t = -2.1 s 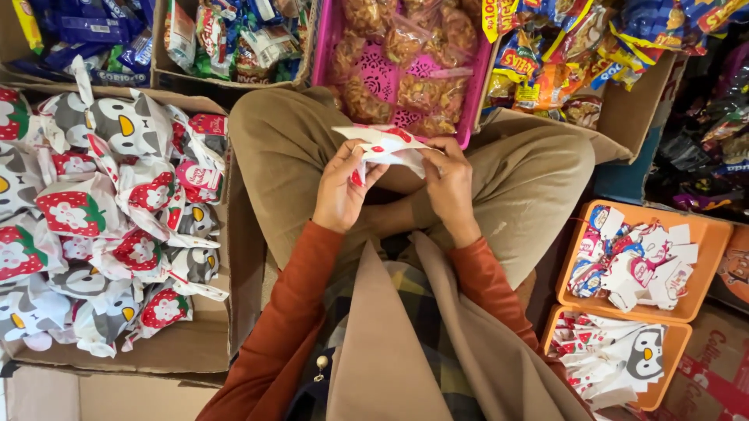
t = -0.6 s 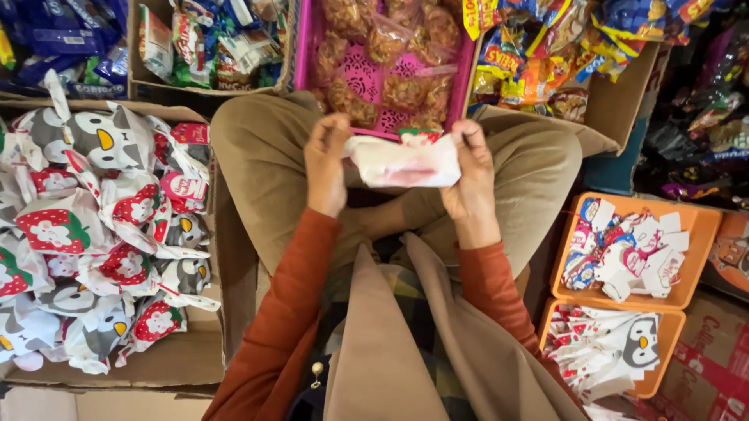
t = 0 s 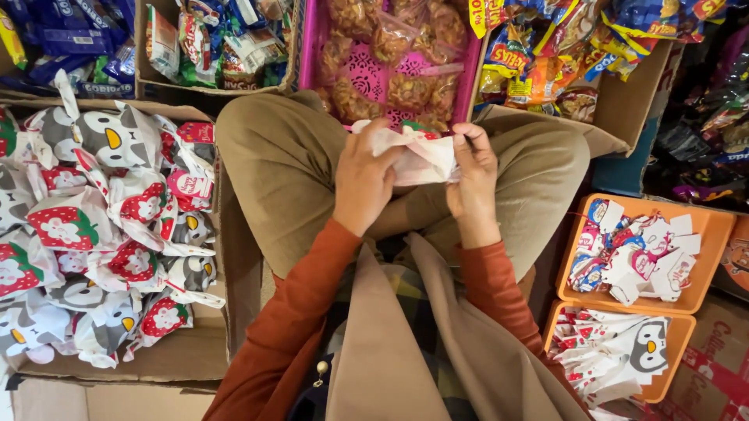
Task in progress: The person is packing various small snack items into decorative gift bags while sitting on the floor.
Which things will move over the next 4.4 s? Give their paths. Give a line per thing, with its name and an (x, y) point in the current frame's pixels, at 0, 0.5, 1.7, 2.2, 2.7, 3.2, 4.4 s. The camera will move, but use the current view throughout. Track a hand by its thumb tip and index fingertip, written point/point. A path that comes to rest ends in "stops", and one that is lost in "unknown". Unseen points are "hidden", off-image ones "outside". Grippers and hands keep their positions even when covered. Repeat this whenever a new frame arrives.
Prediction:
white strawberry-print gift bag: (415, 156) (407, 137) (335, 78) (338, 85) (384, 134) (359, 138) (144, 97)
clear pouch of brown snacks: (408, 91) (408, 91) (417, 83) (431, 57) (396, 150) hidden (131, 123)
green, white and orange snack packet: (254, 50) (254, 50) (254, 50) (254, 50) (254, 50) (254, 50) (235, 51)
left hand: (391, 165)/(405, 152) (394, 161)/(399, 147) (302, 111)/(310, 83) (312, 116)/(317, 82) (386, 176)/(374, 130) (360, 185)/(369, 139) (159, 153)/(99, 105)
right hand: (461, 134)/(460, 128) (406, 150)/(404, 147) (422, 88)/(417, 72) (412, 88)/(444, 32) (386, 167)/(409, 158) (363, 152)/(364, 140) (258, 57)/(237, 48)

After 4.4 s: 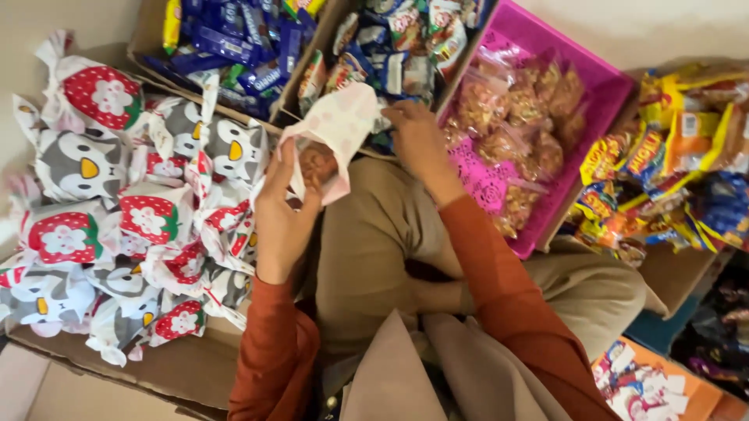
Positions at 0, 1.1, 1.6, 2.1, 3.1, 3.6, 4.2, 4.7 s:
white strawberry-print gift bag: (328, 140) (392, 223) (382, 242) (371, 248) (299, 98) (266, 46) (350, 227) (369, 268)
green, white and orange snack packet: (384, 117) (384, 234) (370, 232) (356, 198) (325, 122) (283, 65) hidden hidden
blue cookie packet: hidden hidden hidden hidden (242, 79) (191, 41) (373, 232) (390, 281)
left hand: (312, 187)/(291, 135) (355, 253)/(373, 206) (351, 259)/(365, 220) (335, 253)/(345, 237) (233, 88)/(229, 68) (215, 62)/(208, 64) (386, 253)/(367, 246) (367, 278)/(377, 256)
right hand: (399, 128)/(386, 115) (388, 254)/(407, 234) (359, 263)/(352, 248) (347, 260)/(337, 241) (339, 114)/(328, 96) (296, 54)/(281, 39) (389, 246)/(372, 229) (390, 289)/(398, 271)

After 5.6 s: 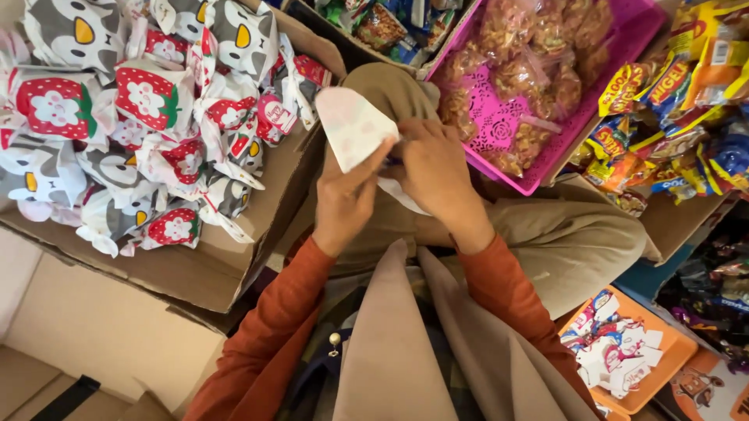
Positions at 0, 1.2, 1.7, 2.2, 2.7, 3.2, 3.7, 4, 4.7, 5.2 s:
white strawberry-print gift bag: (369, 146) (428, 168) (450, 173) (501, 225) (520, 276) (565, 272) (629, 310) (626, 305) (558, 243) (563, 233)
blue cookie packet: (392, 157) (446, 190) (457, 178) hidden hidden hidden hidden hidden hidden hidden
blue gift tag with red string: hidden hidden hidden hidden hidden (648, 332) (668, 350) (690, 311) (609, 250) (566, 211)
left hand: (376, 167)/(387, 141) (426, 179)/(428, 182) (435, 175)/(432, 153) (497, 202)/(479, 225) (527, 270)/(523, 268) (573, 276)/(560, 273) (633, 313)/(612, 317) (630, 311)/(614, 310) (565, 246)/(545, 251) (530, 234)/(550, 224)
right hand: (385, 171)/(395, 156) (455, 150)/(447, 157) (455, 152)/(450, 156) (561, 118)/(543, 141) (661, 175)/(664, 178) (646, 336)/(651, 337) (650, 345)/(663, 345) (697, 354)/(702, 355) (623, 259)/(635, 253) (587, 213)/(610, 192)

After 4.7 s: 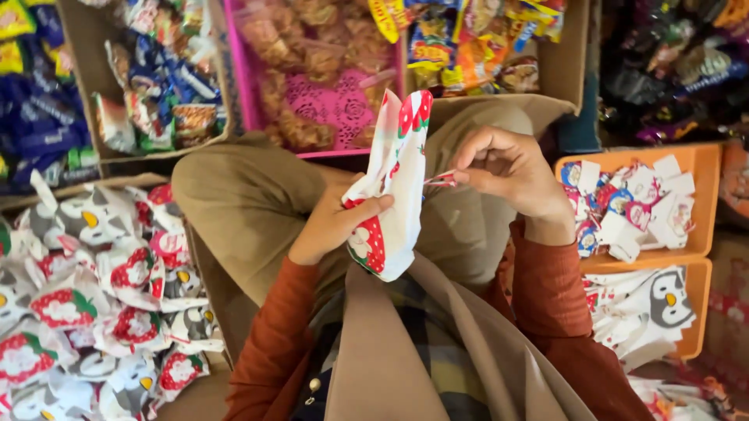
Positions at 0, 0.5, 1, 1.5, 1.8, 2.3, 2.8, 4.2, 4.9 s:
white strawberry-print gift bag: (386, 210) (396, 194) (401, 214) (349, 193) (352, 207) (360, 220) (365, 229) (343, 208) (341, 216)
blue gift tag with red string: (441, 180) (384, 175) (385, 196) (385, 218) (374, 212) (391, 231) hidden (374, 195) (369, 223)
left hand: (392, 210)/(382, 224) (377, 212)/(382, 194) (378, 218)/(384, 203) (356, 184)/(335, 156) (355, 200)/(353, 171) (380, 226)/(366, 205) (371, 214)/(366, 224) (363, 207)/(360, 191) (327, 199)/(334, 201)
right hand: (457, 178)/(460, 168) (402, 163)/(398, 137) (400, 119)/(393, 107) (354, 190)/(350, 166) (354, 188)/(350, 185) (367, 216)/(355, 209) (371, 223)/(363, 222) (338, 212)/(345, 206) (354, 191)/(353, 207)

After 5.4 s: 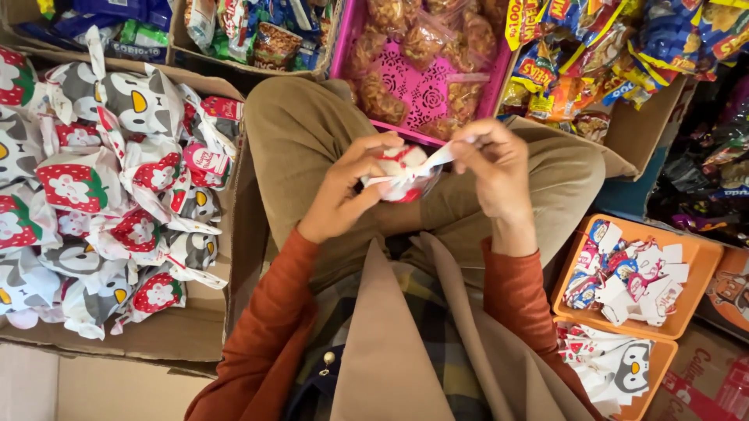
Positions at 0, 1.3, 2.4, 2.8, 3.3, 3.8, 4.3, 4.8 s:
white strawberry-print gift bag: (400, 175) (412, 196) (188, 181) (201, 159) stops
blue gift tag with red string: hidden (413, 198) (172, 166) hidden hidden hidden hidden hidden
white penguin-print gift bag: (630, 367) (630, 367) (630, 367) (630, 367) (630, 367) (658, 328) (665, 342) (707, 192)
left hand: (390, 185)/(381, 192) (399, 209)/(394, 169) (211, 210)/(167, 192) (213, 153)/(174, 106) (312, 100)/(310, 80) (294, 88)/(290, 69) (309, 86)/(305, 65) (582, 205)/(604, 195)
right hand: (453, 144)/(458, 135) (506, 125)/(503, 102) (547, 135)/(548, 128) (591, 151)/(596, 151) (642, 275)/(650, 269) (630, 320)/(652, 327) (624, 332)/(632, 336) (645, 225)/(650, 200)

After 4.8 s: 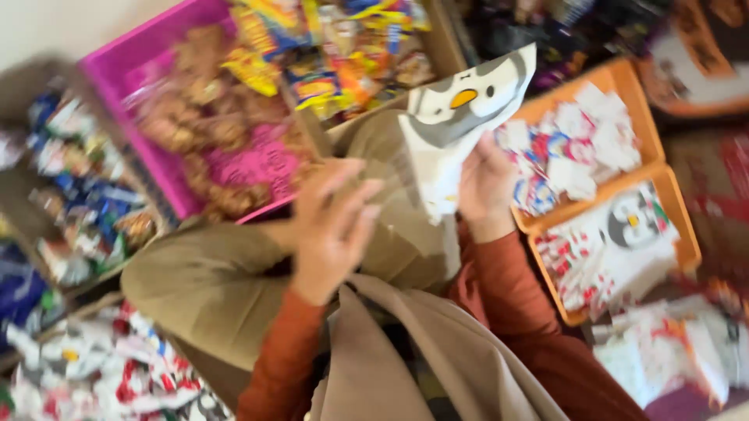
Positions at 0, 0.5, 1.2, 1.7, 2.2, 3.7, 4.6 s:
white penguin-print gift bag: (465, 105) (296, 160) (345, 173) (260, 193) (234, 199) (235, 223) (261, 231)
left hand: (371, 199)/(374, 182) (328, 212)/(335, 194) (324, 213)/(332, 206) (316, 237)/(301, 220) (274, 254)/(281, 235) (262, 230)/(261, 220) (239, 249)/(236, 237)
right hand: (489, 141)/(474, 121) (395, 183)/(358, 174) (390, 190)/(399, 149) (337, 201)/(321, 200) (321, 192)/(306, 204) (304, 213)/(295, 209) (324, 202)/(311, 188)

